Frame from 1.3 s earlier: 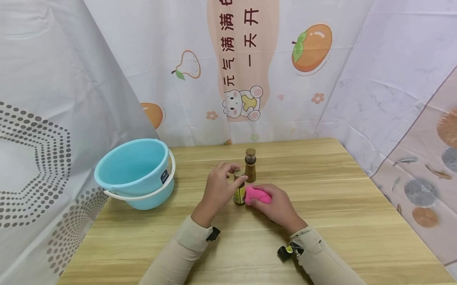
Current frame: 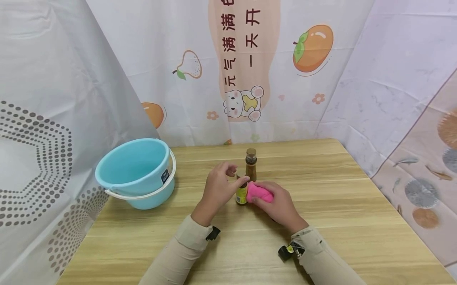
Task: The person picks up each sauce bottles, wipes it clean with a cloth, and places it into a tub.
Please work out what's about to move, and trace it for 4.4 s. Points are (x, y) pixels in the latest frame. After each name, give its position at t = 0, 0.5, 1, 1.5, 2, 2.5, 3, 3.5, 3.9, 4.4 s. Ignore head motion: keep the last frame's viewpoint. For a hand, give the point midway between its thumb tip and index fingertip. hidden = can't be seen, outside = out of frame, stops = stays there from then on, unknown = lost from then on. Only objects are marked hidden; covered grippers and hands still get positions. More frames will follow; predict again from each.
sauce bottle with yellow label: (241, 191) (241, 190) (242, 189) (241, 189) (238, 182) (215, 162) (188, 144) (159, 132) (150, 136) (145, 145)
left hand: (242, 174) (242, 176) (243, 177) (244, 176) (238, 167) (214, 143) (183, 122) (151, 109) (137, 113) (133, 124)

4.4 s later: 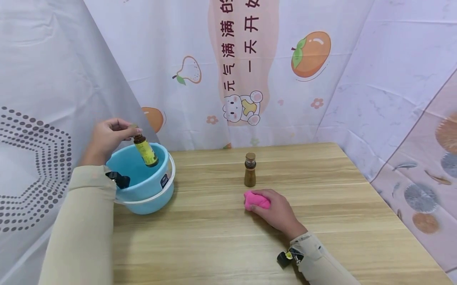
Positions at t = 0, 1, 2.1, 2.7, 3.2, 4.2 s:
sauce bottle with yellow label: (144, 149) (148, 163) stops
pink cloth: (256, 200) (257, 201) (257, 201) (261, 198) (269, 190) (271, 188)
left hand: (132, 128) (140, 149) (141, 155) (170, 129) (226, 145) (252, 164)
right hand: (249, 202) (248, 201) (249, 201) (253, 197) (263, 190) (265, 186)

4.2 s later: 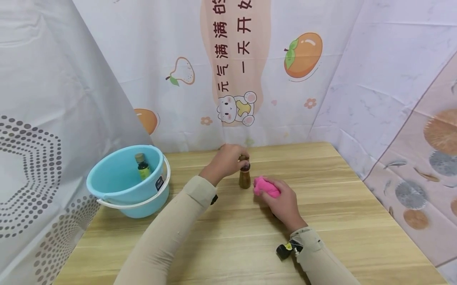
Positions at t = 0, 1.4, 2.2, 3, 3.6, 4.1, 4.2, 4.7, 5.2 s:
brown sauce bottle with gold cap: (245, 172) (241, 194) stops
pink cloth: (266, 188) (261, 188) (260, 190) (257, 196) (257, 197) (260, 193) stops
left hand: (247, 164) (243, 182) stops
right hand: (260, 186) (257, 184) (253, 188) (249, 196) (250, 196) (253, 187) stops

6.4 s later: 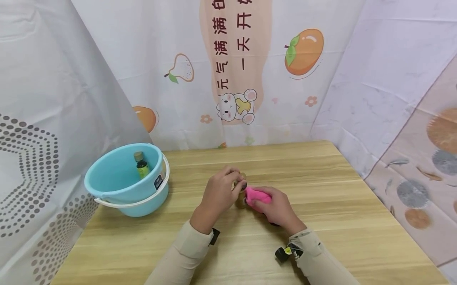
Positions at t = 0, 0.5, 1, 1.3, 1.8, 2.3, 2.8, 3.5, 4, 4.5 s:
right hand: (250, 197) (251, 191) (254, 186) (256, 184) (254, 185) (253, 187) (252, 189) (251, 195) (252, 191) (256, 185)

